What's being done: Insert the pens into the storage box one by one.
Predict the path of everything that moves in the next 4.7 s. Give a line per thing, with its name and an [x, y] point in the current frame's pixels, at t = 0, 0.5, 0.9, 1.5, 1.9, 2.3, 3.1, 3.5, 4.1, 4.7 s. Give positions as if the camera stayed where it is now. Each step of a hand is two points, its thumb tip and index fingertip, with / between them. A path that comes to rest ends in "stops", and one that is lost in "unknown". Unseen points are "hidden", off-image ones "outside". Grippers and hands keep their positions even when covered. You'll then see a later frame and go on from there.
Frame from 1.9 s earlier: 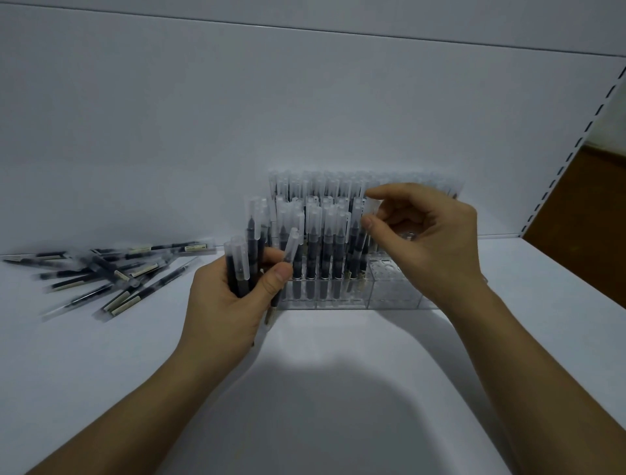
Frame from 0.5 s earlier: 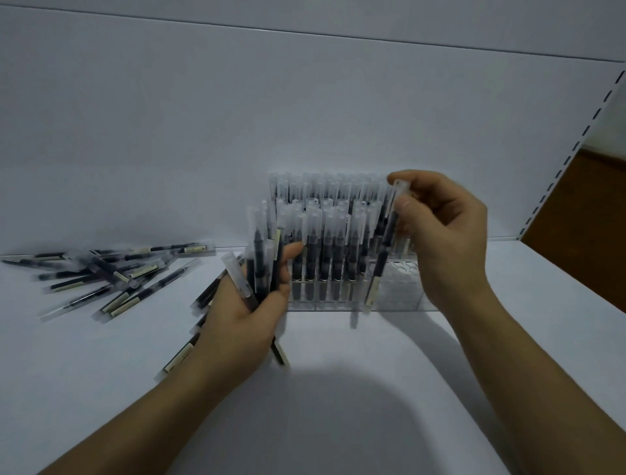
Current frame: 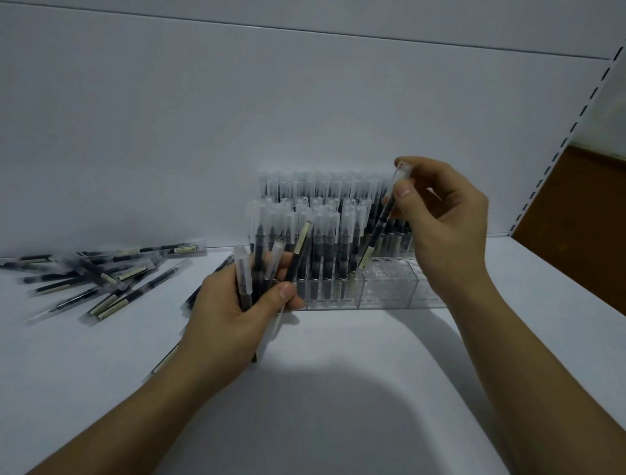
small bunch of black pens: [256, 284] [251, 282] [251, 283] [250, 282] [255, 283] [266, 273] [272, 289] [261, 288] [258, 283] [257, 283]
black pen with clear cap: [384, 216] [378, 221] [364, 240] [358, 251] [349, 250] [340, 249] [340, 249] [340, 249] [340, 249] hidden
black pen with clear cap: [293, 267] [297, 265] [296, 265] [294, 264] [306, 262] [396, 144] [397, 187] [368, 206] [349, 236] hidden
black pen with clear cap: hidden hidden hidden hidden hidden hidden [277, 286] [269, 282] [268, 277] [267, 277]
left hand: [286, 283]/[293, 272] [281, 282]/[289, 265] [281, 281]/[289, 263] [281, 281]/[288, 262] [289, 278]/[299, 258] [295, 272]/[306, 258] [303, 292]/[309, 280] [290, 280]/[302, 276] [288, 281]/[301, 266] [290, 276]/[300, 273]
right hand: [400, 186]/[397, 168] [389, 193]/[388, 170] [367, 213]/[372, 192] [361, 222]/[376, 213] [318, 246]/[330, 211] [409, 181]/[426, 191] [388, 199]/[380, 188] [361, 222]/[368, 193] [347, 237]/[348, 230] [318, 243]/[326, 228]

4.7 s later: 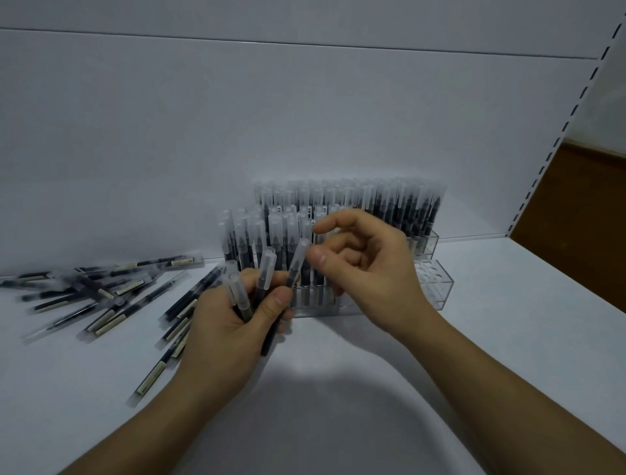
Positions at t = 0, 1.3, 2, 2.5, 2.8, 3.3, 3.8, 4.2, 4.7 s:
small bunch of black pens: [250, 296] [253, 305] [250, 304] [250, 304] [249, 304] [255, 307] [274, 303] [291, 298] [309, 299]
black pen with clear cap: [286, 294] [399, 207] [366, 232] [357, 247] stops
black pen with clear cap: [260, 289] [307, 272] [307, 270] [307, 270] [307, 268] [318, 267] [396, 212] [391, 216] [375, 236]
black pen with clear cap: hidden hidden hidden hidden hidden hidden [277, 311] [296, 298] [320, 297]
black pen with clear cap: hidden hidden hidden hidden hidden hidden hidden [281, 300] [297, 302]
left hand: [284, 288]/[294, 284] [289, 301]/[299, 283] [287, 298]/[299, 283] [287, 297]/[298, 283] [285, 295]/[296, 283] [297, 293]/[303, 289] [278, 337]/[285, 324] [290, 313]/[308, 302] [304, 319]/[317, 305]
right hand: [311, 253]/[318, 238] [401, 202]/[412, 182] [361, 235]/[360, 214] [353, 254]/[350, 234] [357, 228]/[371, 205] [332, 259]/[323, 251] [408, 198]/[408, 188] [394, 208]/[393, 197] [373, 231]/[367, 211]

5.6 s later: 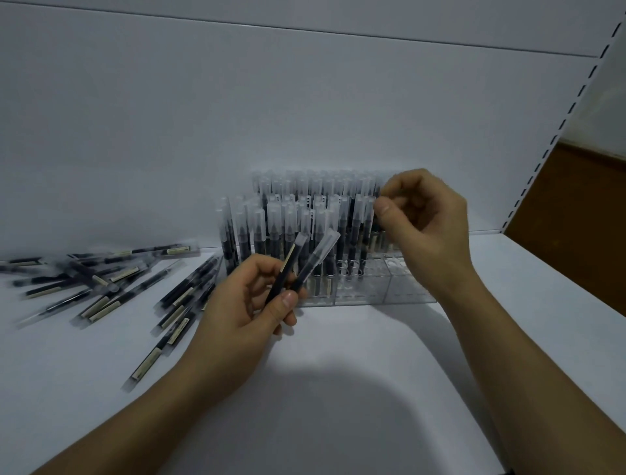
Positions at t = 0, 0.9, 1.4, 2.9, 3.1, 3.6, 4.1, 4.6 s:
black pen with clear cap: [307, 269] [367, 217] [402, 208] [388, 220] [388, 220] hidden hidden hidden
black pen with clear cap: [280, 277] [288, 281] [305, 292] [293, 285] [293, 283] [377, 195] [356, 217] [344, 243]
left hand: [294, 292]/[293, 284] [300, 294]/[307, 281] [292, 306]/[320, 275] [289, 293]/[296, 283] [291, 292]/[293, 274] [297, 324]/[304, 281] [300, 331]/[302, 283] [300, 333]/[302, 283]
right hand: [374, 203]/[380, 198] [394, 187]/[385, 187] [415, 178]/[410, 178] [326, 271]/[315, 258] [318, 276]/[312, 261] [356, 223]/[360, 207] [351, 228]/[353, 209] [338, 245]/[351, 238]

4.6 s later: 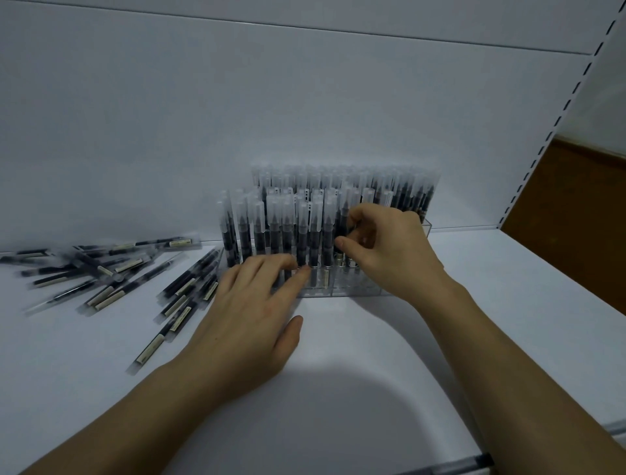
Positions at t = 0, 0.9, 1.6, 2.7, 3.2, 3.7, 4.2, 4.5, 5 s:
large bunch of black pens: [100, 268] [100, 268] [171, 266] [137, 239] [121, 256] [126, 261] [141, 256] [131, 211] [133, 205]
left hand: [298, 321]/[300, 273] [203, 277]/[199, 271] [196, 286]/[187, 274] [170, 243]/[136, 234] [144, 272]/[135, 216] [116, 289]/[121, 258] [140, 267]/[137, 256] [134, 231]/[126, 218] [148, 232]/[121, 219]
right hand: [336, 237]/[348, 230] [291, 252]/[312, 275] [265, 304]/[275, 313] [270, 312]/[282, 325] [270, 315]/[280, 329] [269, 317]/[278, 330] [268, 315]/[274, 328] [269, 314]/[277, 326] [222, 317]/[200, 273]

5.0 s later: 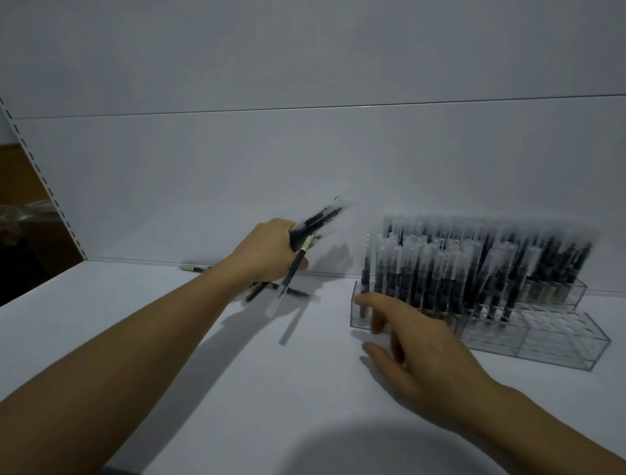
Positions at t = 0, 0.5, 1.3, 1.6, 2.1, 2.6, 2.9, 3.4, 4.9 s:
large bunch of black pens: [291, 240] [307, 258] [404, 268] [409, 271] [399, 276] [392, 276] [380, 271] [381, 270] [385, 275]
black pen with clear cap: [291, 274] [426, 207] [524, 272] [508, 272] [495, 277] [484, 281] hidden hidden hidden
black pen with clear cap: hidden hidden hidden hidden hidden hidden [421, 305] [476, 271] [527, 274]
left hand: [303, 263]/[290, 252] [329, 260]/[319, 261] [438, 271]/[435, 270] [449, 276]/[440, 272] [433, 271]/[434, 263] [428, 266]/[421, 257] [410, 255]/[409, 253] [418, 256]/[414, 256] [423, 269]/[425, 265]
right hand: [364, 344]/[352, 303] [427, 211]/[420, 202] [533, 266]/[533, 247] [512, 264]/[510, 239] [495, 276]/[509, 232] [480, 296]/[487, 292] [437, 330]/[436, 309] [508, 283]/[512, 273] [540, 238]/[531, 221]

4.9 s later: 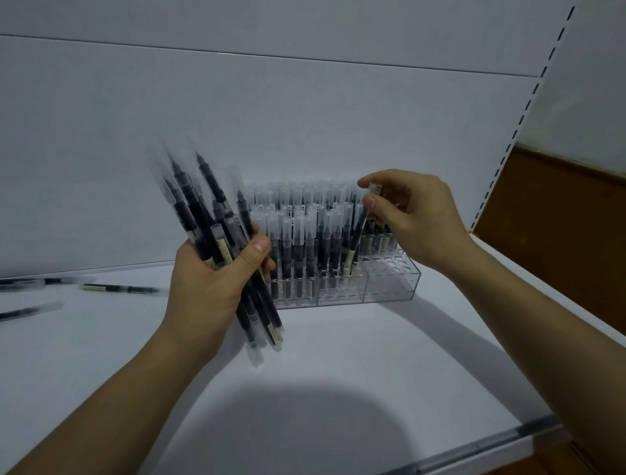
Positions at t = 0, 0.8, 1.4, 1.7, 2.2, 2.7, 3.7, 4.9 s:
large bunch of black pens: [223, 253] [228, 259] [211, 255] [222, 257] [234, 267] [238, 264] [257, 270] [239, 265]
black pen with clear cap: [361, 230] hidden hidden [343, 240] [343, 240] [343, 240] hidden hidden
black pen with clear cap: hidden [264, 224] [299, 219] [357, 219] [378, 220] [360, 243] hidden hidden
black pen with clear cap: hidden [231, 196] [227, 195] [242, 197] [260, 215] [261, 209] [333, 228] [340, 234]
left hand: [263, 240]/[266, 235] [268, 244]/[267, 233] [249, 239]/[256, 235] [260, 244]/[264, 242] [275, 267]/[270, 263] [271, 263]/[271, 248] [286, 265]/[286, 256] [264, 256]/[258, 241]
right hand: [367, 196]/[360, 181] [305, 220]/[308, 207] [315, 188]/[311, 170] [364, 186]/[361, 171] [380, 198]/[386, 183] [355, 226]/[366, 197] [348, 215]/[347, 196] [344, 221]/[357, 186]

